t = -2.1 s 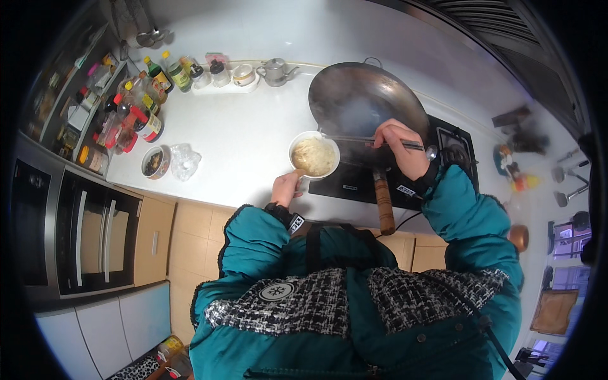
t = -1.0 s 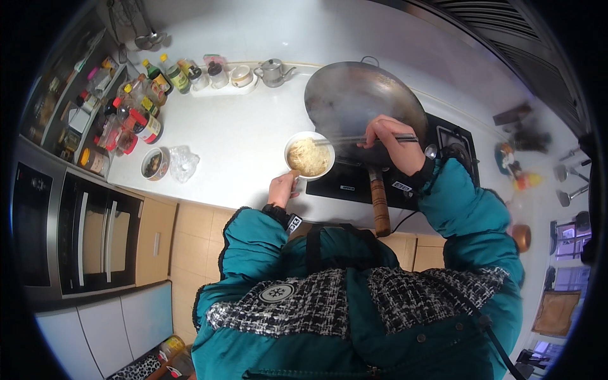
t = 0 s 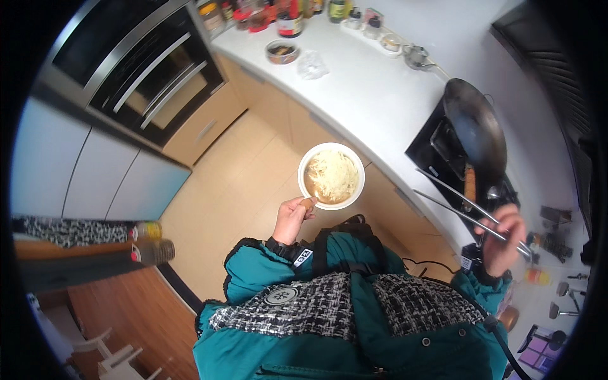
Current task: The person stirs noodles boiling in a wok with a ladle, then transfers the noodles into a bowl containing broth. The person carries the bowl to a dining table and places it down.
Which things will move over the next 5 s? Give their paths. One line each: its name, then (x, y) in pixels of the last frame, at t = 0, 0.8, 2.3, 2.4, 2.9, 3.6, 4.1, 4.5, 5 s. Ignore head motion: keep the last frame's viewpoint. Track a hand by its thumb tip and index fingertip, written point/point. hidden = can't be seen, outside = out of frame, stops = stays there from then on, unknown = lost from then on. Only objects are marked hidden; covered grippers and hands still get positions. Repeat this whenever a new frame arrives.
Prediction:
white bowl of noodles: (332, 176) (194, 283) outside outside (117, 375) (97, 361) (83, 343) (78, 341) (81, 347)
pair of metal chopsticks: (470, 213) (162, 301) outside outside (97, 375) (81, 365) (70, 346) (68, 341) (72, 342)
left hand: (312, 199)/(311, 213) (209, 298)/(217, 301) outside outside outside (104, 367)/(106, 367) (90, 349)/(92, 348) (85, 345)/(85, 344) (85, 349)/(85, 348)
right hand: (523, 225)/(500, 229) (165, 273)/(181, 273) outside outside (94, 369)/(99, 370) (78, 355)/(82, 358) (70, 343)/(72, 342) (67, 335)/(70, 335) (73, 339)/(73, 338)

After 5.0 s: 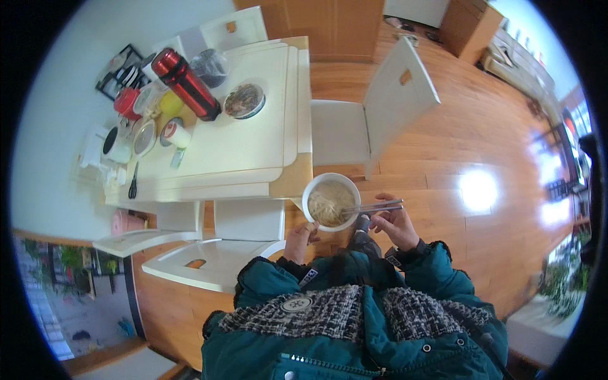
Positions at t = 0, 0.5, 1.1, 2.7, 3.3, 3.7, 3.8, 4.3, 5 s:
white bowl of noodles: (332, 201) (288, 133) (246, 138) (232, 132) stops
pair of metal chopsticks: (371, 207) (244, 98) stops
white dining chair: (371, 125) (371, 125) (371, 125) (366, 120) (400, 118) stops
left hand: (313, 222)/(317, 230) (284, 163)/(288, 171) (253, 168)/(259, 172) (333, 250)/(332, 253) (336, 243)/(334, 246) (326, 212)/(323, 214) (321, 204)/(318, 205) (278, 178)/(278, 176) (262, 220)/(259, 217)
right hand: (376, 215)/(377, 203) (391, 143)/(387, 148) (384, 103)/(380, 106) (413, 60)/(403, 67) (458, 74)/(453, 78) (486, 77)/(481, 78) (498, 75)/(493, 74) (473, 12)/(465, 14) outside

